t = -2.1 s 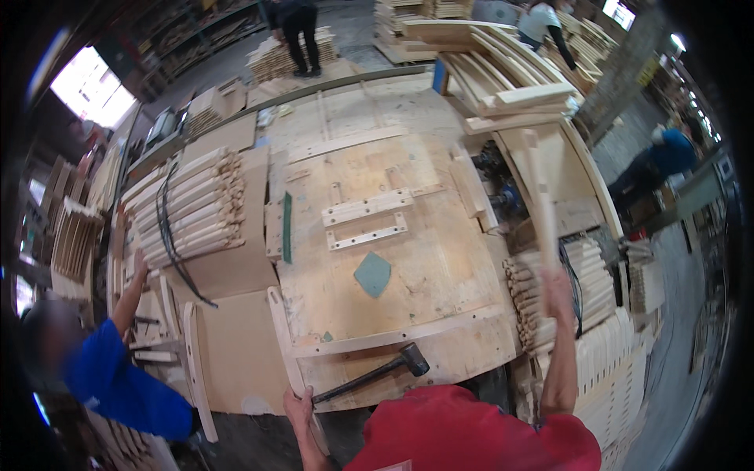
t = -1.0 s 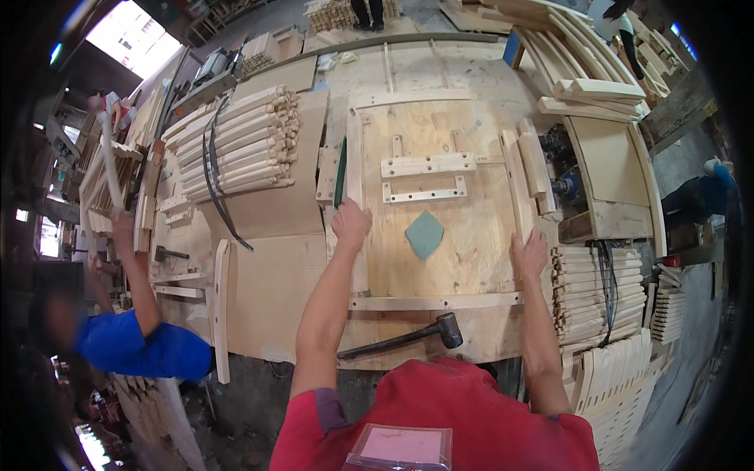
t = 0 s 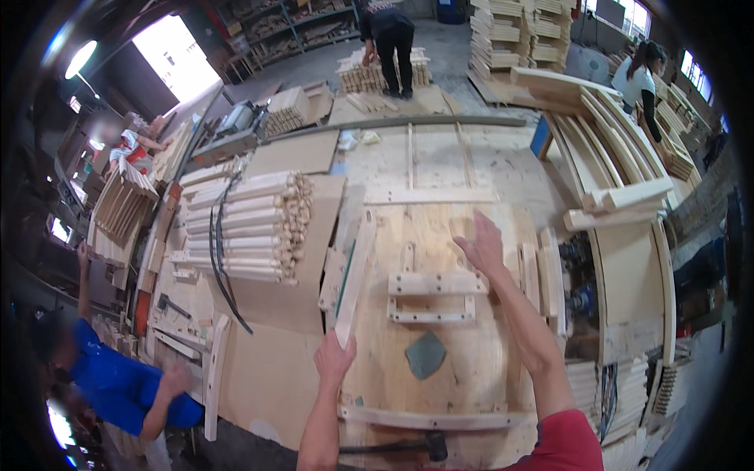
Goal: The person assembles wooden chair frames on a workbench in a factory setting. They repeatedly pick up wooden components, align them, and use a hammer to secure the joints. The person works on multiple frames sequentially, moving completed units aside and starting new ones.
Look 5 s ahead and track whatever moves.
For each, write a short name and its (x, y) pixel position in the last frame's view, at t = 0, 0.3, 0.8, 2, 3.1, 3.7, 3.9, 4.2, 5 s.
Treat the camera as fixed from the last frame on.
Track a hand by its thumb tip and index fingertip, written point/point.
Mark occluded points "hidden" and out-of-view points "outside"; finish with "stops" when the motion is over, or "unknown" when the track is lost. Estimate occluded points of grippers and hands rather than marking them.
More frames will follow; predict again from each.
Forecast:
curved wooden side post: (515, 324) (515, 324) (515, 324) (515, 324) (536, 320) (536, 333) (538, 340) stops
flat wooden cross rail with holes: (429, 195) (429, 199) (429, 193) (446, 252) (450, 265) stops
left hand: (354, 338)/(336, 337) (352, 346)/(335, 344) (350, 347)/(332, 346) (354, 339)/(335, 334) (468, 260)/(455, 255) (463, 260)/(450, 250) (458, 266)/(450, 245) (443, 328)/(440, 305) (445, 356)/(449, 356)
right hand: (459, 240)/(477, 210) (428, 211)/(435, 192) (446, 197)/(449, 197) (431, 246)/(437, 247) (524, 353)/(543, 335) (523, 364)/(541, 347) (552, 376)/(556, 364) (557, 375)/(555, 365) (468, 374)/(473, 355)

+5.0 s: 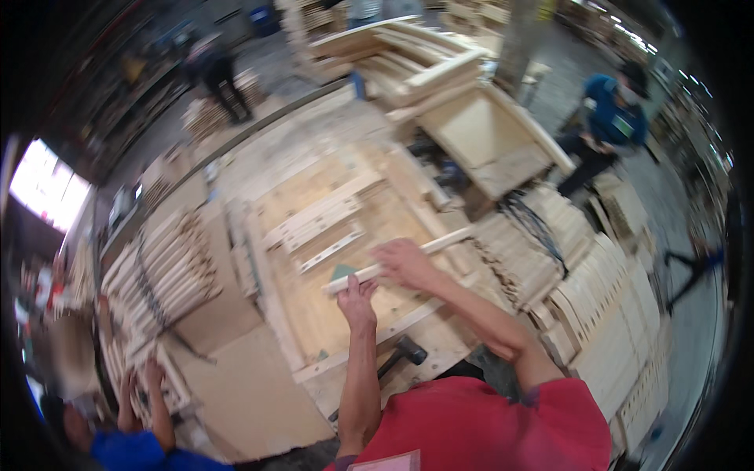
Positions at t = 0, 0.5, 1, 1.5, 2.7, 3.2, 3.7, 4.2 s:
curved wooden side post: (272, 294) (272, 294) (267, 289) (265, 288) (256, 276) stops
curved wooden side post: (432, 224) (432, 224) (432, 224) (432, 224) (420, 214) (412, 216) stops
turned wooden spindle: (398, 261) (339, 233) (338, 244) stops
left hand: (350, 272)/(355, 271) (283, 301)/(282, 299) (286, 331)/(272, 329) (287, 332)/(273, 330) (319, 208)/(310, 207) (313, 207)/(305, 211) (314, 208)/(306, 212) (378, 215)/(370, 200)
right hand: (376, 272)/(366, 253) (327, 249)/(317, 244) (313, 261)/(306, 253) (297, 276)/(293, 271) (431, 250)/(441, 231) (423, 252)/(435, 232) stops

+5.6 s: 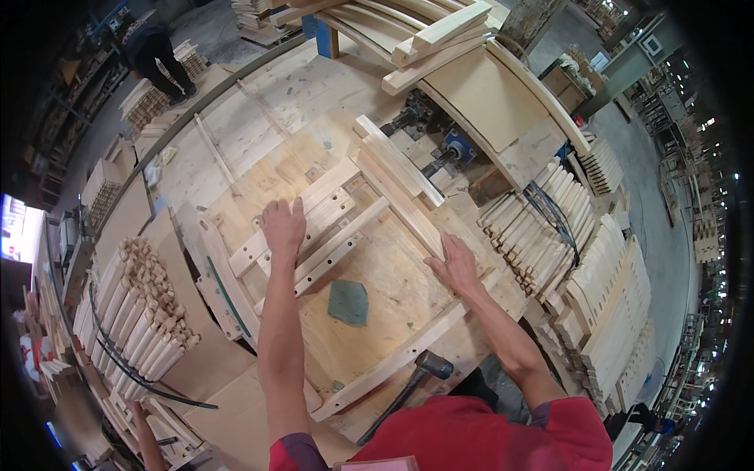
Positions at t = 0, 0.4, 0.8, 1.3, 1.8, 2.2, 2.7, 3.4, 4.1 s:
green sandpaper piece: (348, 303) (348, 303) (348, 303) (348, 303) (348, 303) (333, 301) (279, 310) (212, 276) (215, 278)
left hand: (300, 198)/(286, 196) (291, 211)/(283, 219) (297, 202)/(287, 207) (296, 207)/(286, 211) (291, 214)/(280, 213) (359, 318)/(351, 291) (272, 307)/(264, 306) (213, 275)/(209, 277) (219, 281)/(215, 279)
right hand: (427, 261)/(440, 231) (425, 262)/(439, 235) (427, 254)/(439, 227) (429, 256)/(439, 230) (423, 255)/(434, 229) (378, 238)/(386, 206) (266, 225)/(285, 214) (274, 214)/(287, 214) (269, 231)/(288, 214)

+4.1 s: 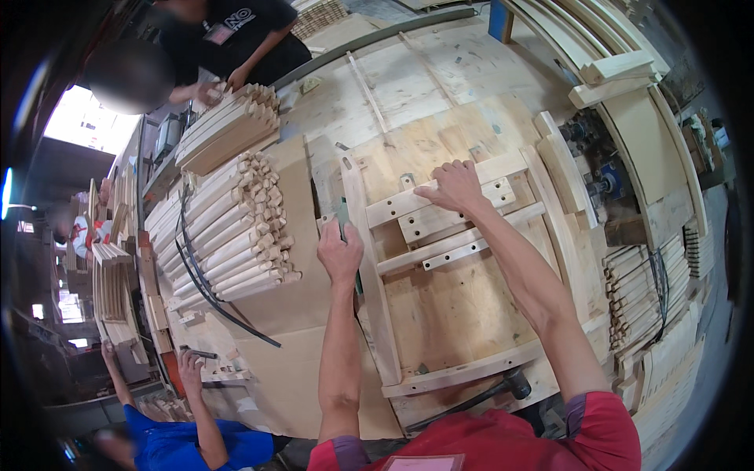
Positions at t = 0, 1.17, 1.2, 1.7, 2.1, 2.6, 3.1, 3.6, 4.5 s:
green sandpaper piece: (343, 219) (342, 219) (342, 219) (353, 252) (348, 254) (346, 253) (347, 251) (344, 227) (340, 222)
left hand: (345, 224)/(341, 219) (347, 225)/(343, 223) (348, 224)/(344, 223) (356, 257)/(355, 265) (348, 265)/(342, 280) (342, 256)/(338, 269) (351, 255)/(347, 266) (342, 193)/(333, 205) (341, 184)/(326, 195)

